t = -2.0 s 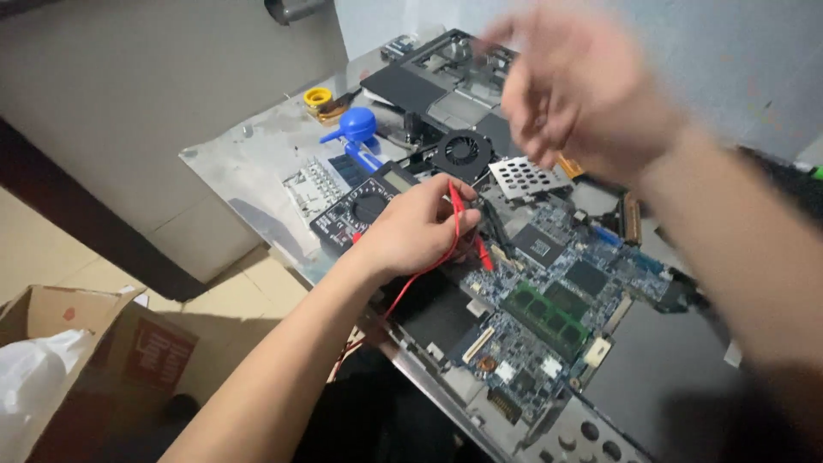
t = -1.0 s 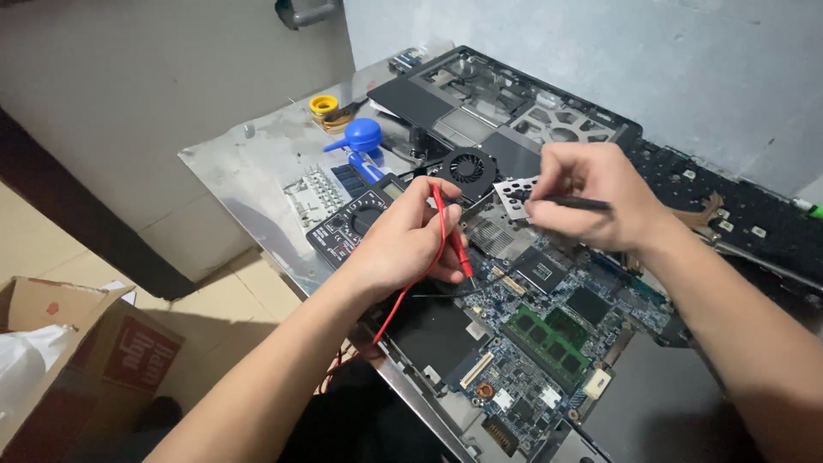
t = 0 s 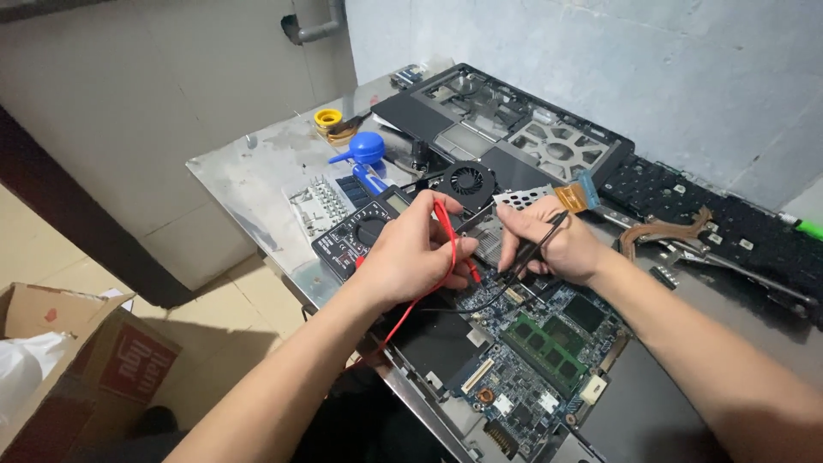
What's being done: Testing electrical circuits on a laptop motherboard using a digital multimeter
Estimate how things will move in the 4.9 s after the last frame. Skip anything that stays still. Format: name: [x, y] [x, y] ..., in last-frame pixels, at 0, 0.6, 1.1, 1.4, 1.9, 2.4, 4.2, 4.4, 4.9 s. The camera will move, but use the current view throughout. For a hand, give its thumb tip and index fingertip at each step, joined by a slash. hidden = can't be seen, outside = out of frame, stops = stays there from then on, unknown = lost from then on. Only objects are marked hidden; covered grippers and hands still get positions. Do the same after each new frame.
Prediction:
left hand: [472, 242]/[461, 215] [468, 240]/[465, 229] [469, 241]/[467, 231] [469, 241]/[467, 231] [469, 240]/[466, 229] [469, 240]/[467, 229] [473, 239]/[473, 237] stops

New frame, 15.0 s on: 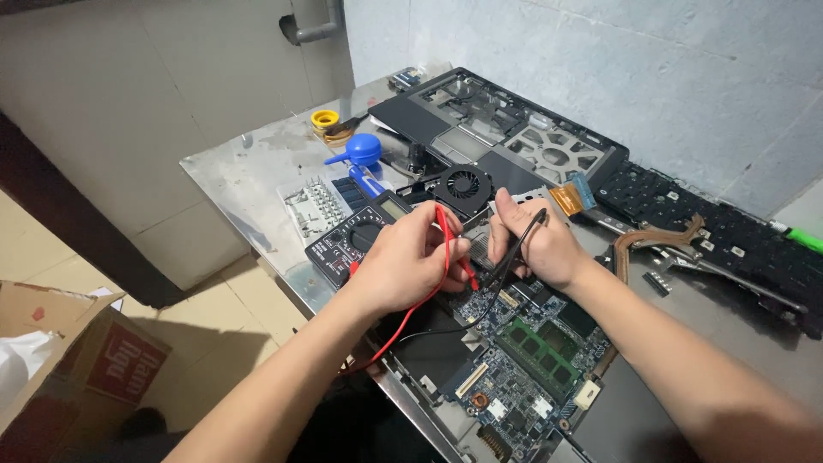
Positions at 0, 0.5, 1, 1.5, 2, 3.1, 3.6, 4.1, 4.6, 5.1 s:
red multimeter probe: [459, 251] [459, 251] [456, 247] [456, 248] [456, 247] [457, 250] [462, 255] [448, 243] [434, 261] [436, 276]
black multimeter probe: [513, 250] [513, 249] [514, 248] [512, 250] [511, 251] [513, 250] [514, 252] [513, 256] [479, 282] [471, 289]
left hand: [466, 246]/[466, 239] [466, 245]/[466, 238] [465, 242]/[462, 236] [465, 241]/[462, 235] [464, 239]/[462, 233] [465, 244]/[466, 234] [464, 249]/[467, 242] [452, 238]/[452, 227] [426, 273]/[434, 261] [436, 270]/[432, 263]
right hand: [490, 189]/[486, 261] [490, 188]/[485, 262] [489, 189]/[488, 262] [491, 188]/[491, 262] [492, 188]/[491, 264] [494, 188]/[492, 261] [507, 178]/[497, 258] [511, 196]/[498, 270] [443, 264]/[463, 304] [448, 258]/[467, 301]

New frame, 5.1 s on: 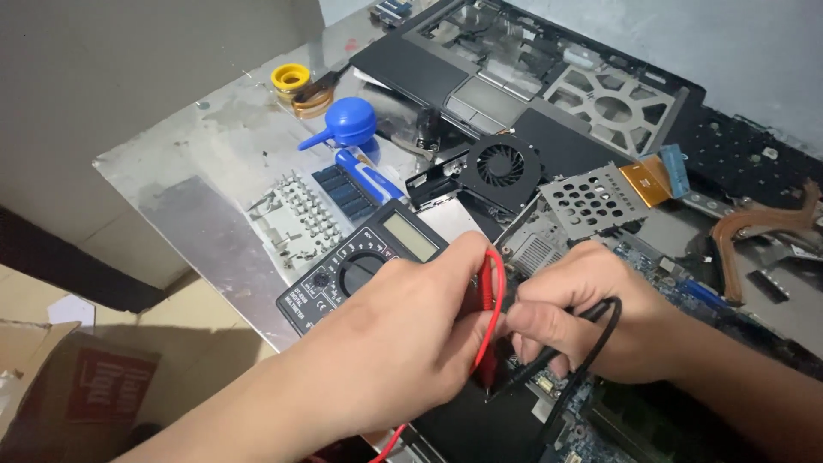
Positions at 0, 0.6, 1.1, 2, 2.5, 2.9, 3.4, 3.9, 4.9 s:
red multimeter probe: [487, 328] [484, 341] [482, 323] [450, 239] [523, 322] [500, 297] [480, 294] [488, 280] [493, 282]
black multimeter probe: [547, 354] [549, 356] [550, 355] [583, 266] [569, 293] [479, 264] [462, 261] [466, 251] [475, 248]
multimeter's black rotary dial: [364, 274] [364, 274] [364, 274] hidden hidden [364, 276] [367, 285] [379, 282] [375, 290]
left hand: [486, 320]/[478, 307] [482, 332]/[477, 324] [480, 320]/[473, 307] [473, 236]/[462, 202] [546, 349]/[533, 322] [346, 287]/[353, 273] [375, 292]/[367, 279] [386, 280]/[373, 268] [376, 287]/[336, 294]
right hand: [509, 311]/[536, 362] [509, 312]/[532, 363] [510, 308]/[537, 361] [615, 235]/[536, 281] [498, 320]/[503, 282] [481, 309]/[448, 274] [474, 313]/[431, 282] [476, 300]/[434, 268] [480, 300]/[436, 270]

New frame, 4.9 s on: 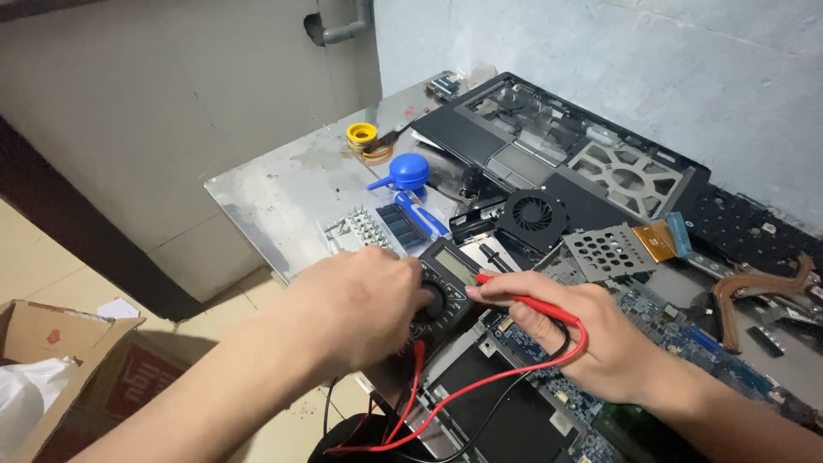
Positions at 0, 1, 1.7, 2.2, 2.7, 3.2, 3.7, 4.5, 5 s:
red multimeter probe: [525, 300] [527, 305] [546, 304] [469, 268] [477, 321] [500, 326] [543, 332] stops
black multimeter probe: [512, 273] [513, 280] [587, 327] [550, 302] [569, 335] [574, 324] [597, 323] [594, 321] [587, 324]
left hand: [426, 301]/[391, 305] [429, 290]/[406, 285] [537, 334]/[507, 324] [503, 262]/[494, 281] [509, 324]/[480, 303] [529, 321]/[491, 306] [572, 329]/[533, 314] [567, 331]/[537, 322] [578, 331]/[541, 318]
right hand: [514, 311]/[478, 288] [515, 316]/[478, 292] [539, 344]/[525, 330] [598, 277]/[506, 291] [552, 289]/[532, 357] [561, 262]/[556, 331] [569, 265]/[587, 330] [557, 261]/[587, 328] [549, 258]/[568, 331]

